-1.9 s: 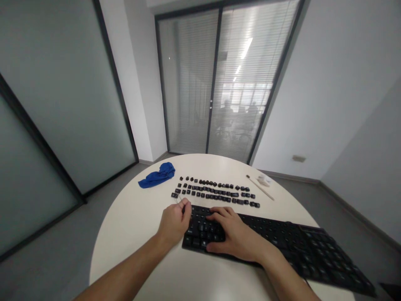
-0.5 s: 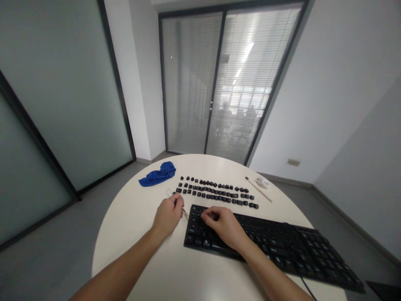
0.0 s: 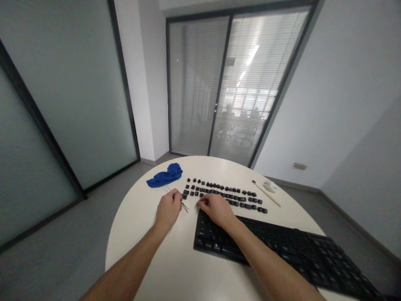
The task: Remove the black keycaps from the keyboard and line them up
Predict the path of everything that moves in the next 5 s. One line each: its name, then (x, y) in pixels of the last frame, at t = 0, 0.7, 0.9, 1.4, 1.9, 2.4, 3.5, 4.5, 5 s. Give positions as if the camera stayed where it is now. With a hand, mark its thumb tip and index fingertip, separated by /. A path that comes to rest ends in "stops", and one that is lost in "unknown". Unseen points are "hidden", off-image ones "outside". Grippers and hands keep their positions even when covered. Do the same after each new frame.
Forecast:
wire keycap puller: (177, 199) (176, 199) (176, 199) (178, 200) (189, 207) (216, 209) (214, 217) (210, 215) (213, 216)
black keycap: (199, 202) (192, 198) stops
left hand: (178, 194)/(182, 201) (177, 194)/(181, 201) (177, 194)/(180, 201) (181, 195)/(182, 203) (196, 201)/(195, 212) (221, 202)/(218, 212) (217, 211)/(215, 215) (213, 208)/(210, 213) (216, 211)/(214, 215)
right hand: (200, 202)/(200, 203) (193, 199)/(194, 199) (192, 198)/(193, 197) (199, 198)/(198, 194) (225, 251)/(218, 219) (223, 253)/(216, 219) (223, 254)/(216, 219) (224, 253)/(217, 219) (224, 247)/(217, 220)

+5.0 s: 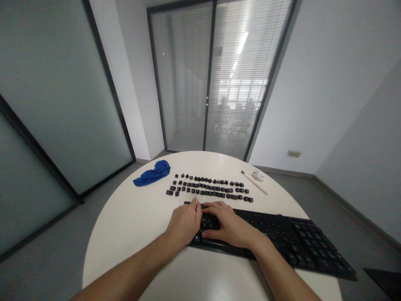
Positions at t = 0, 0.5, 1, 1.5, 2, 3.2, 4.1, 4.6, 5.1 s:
wire keycap puller: (196, 209) (193, 208) (186, 206) (196, 202) (198, 203) (198, 213) (194, 201) stops
left hand: (199, 204)/(198, 208) (198, 204)/(200, 212) (190, 198)/(193, 211) (192, 198)/(199, 199) (199, 209)/(203, 206) (201, 218)/(205, 220) (199, 203)/(198, 203) (199, 204)/(200, 204) (196, 202)/(198, 200)
right hand: (204, 238)/(200, 212) (204, 238)/(200, 213) (204, 237)/(200, 215) (206, 207)/(204, 205) (212, 205)/(207, 195) (207, 220)/(202, 220) (199, 223)/(199, 216) (198, 214)/(197, 214) (201, 213)/(198, 209)

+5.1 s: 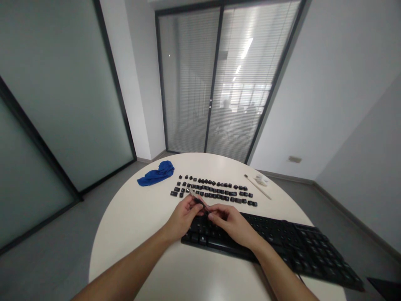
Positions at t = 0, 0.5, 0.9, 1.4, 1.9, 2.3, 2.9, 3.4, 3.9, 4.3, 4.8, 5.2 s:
wire keycap puller: (199, 202) (197, 203) (197, 206) (195, 208) (193, 204) (183, 193) (167, 184) (167, 184) (189, 191) (200, 204) (202, 204) (204, 213)
black keycap: (207, 214) (208, 216) (209, 219) (210, 217) (209, 209) (197, 199) (186, 197) stops
left hand: (203, 204)/(204, 203) (208, 213)/(202, 203) (206, 212)/(200, 207) (205, 214)/(200, 210) (193, 214)/(199, 207) (188, 198)/(188, 190) (170, 184)/(170, 182) (171, 183)/(171, 184) (191, 192)/(191, 190) (204, 207)/(203, 204) (205, 206)/(204, 206) (208, 220)/(207, 221)
right hand: (208, 216)/(204, 211) (208, 216)/(204, 213) (211, 215)/(203, 212) (211, 215)/(210, 214) (211, 214)/(205, 207) (203, 203)/(195, 198) (193, 197)/(185, 195) (188, 196)/(182, 194) (207, 217)/(204, 201) (213, 254)/(205, 210) (208, 242)/(205, 213) (208, 238)/(205, 220)

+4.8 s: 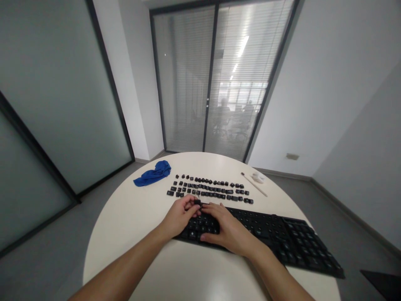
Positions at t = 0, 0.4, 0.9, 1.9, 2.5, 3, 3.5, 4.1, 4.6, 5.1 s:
wire keycap puller: (197, 202) (199, 211) (201, 209) (198, 206) (197, 207) (196, 208) (193, 203) (193, 207) (194, 212) (190, 223)
black keycap: hidden hidden hidden hidden hidden (204, 217) (209, 216) (208, 212) (207, 212) (205, 208)
left hand: (200, 205)/(200, 204) (203, 218)/(202, 219) (203, 214)/(202, 215) (202, 210)/(201, 209) (203, 211)/(201, 209) (206, 212)/(201, 212) (202, 206)/(198, 205) (203, 210)/(201, 212) (203, 216)/(203, 215) (202, 228)/(202, 227)
right hand: (203, 240)/(200, 212) (203, 236)/(201, 218) (202, 224)/(201, 221) (207, 223)/(202, 215) (205, 219)/(202, 214) (204, 217)/(204, 217) (209, 217)/(203, 214) (208, 214)/(209, 212) (207, 216)/(206, 211) (207, 212)/(204, 205)

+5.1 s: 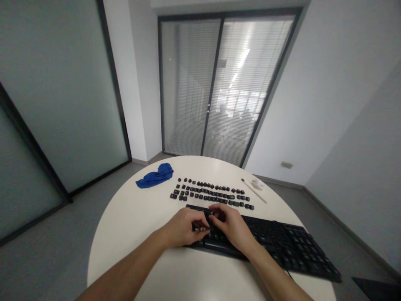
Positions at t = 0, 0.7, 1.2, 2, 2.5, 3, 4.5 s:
wire keycap puller: (196, 227) (196, 229) (197, 230) (197, 230) (197, 231) (197, 230) (203, 209)
black keycap: (210, 212) (197, 199) (192, 198) stops
left hand: (208, 232)/(209, 231) (205, 236)/(209, 234) (206, 237)/(208, 234) (205, 238)/(207, 234) (205, 237)/(207, 234) (204, 237)/(207, 234) (207, 214)/(205, 218)
right hand: (212, 216)/(209, 210) (200, 203)/(194, 200) (196, 201)/(190, 199) (194, 198)/(188, 189) (194, 200)/(186, 189) (195, 201)/(189, 191) (222, 256)/(210, 219)

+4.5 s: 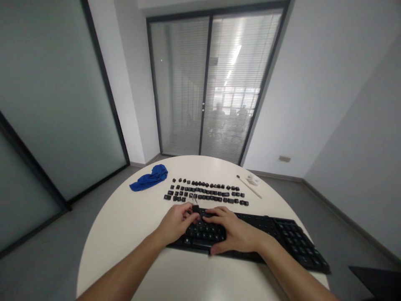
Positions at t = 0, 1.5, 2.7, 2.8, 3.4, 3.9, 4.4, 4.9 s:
wire keycap puller: (195, 208) (198, 219) (195, 219) (195, 219) (191, 226) (189, 229) (189, 229) (190, 224)
black keycap: hidden hidden (206, 220) (206, 220) (201, 207) (191, 201) (188, 200) (188, 201)
left hand: (199, 213)/(198, 218) (202, 224)/(203, 226) (201, 222)/(206, 222) (201, 223)/(206, 223) (200, 231)/(205, 229) (200, 234)/(204, 233) (199, 234)/(204, 231) (199, 230)/(202, 228)
right hand: (214, 255)/(203, 219) (203, 233)/(202, 233) (208, 221)/(204, 217) (208, 222)/(204, 217) (203, 209)/(199, 206) (193, 202)/(192, 200) (191, 200)/(190, 199) (211, 220)/(208, 215)

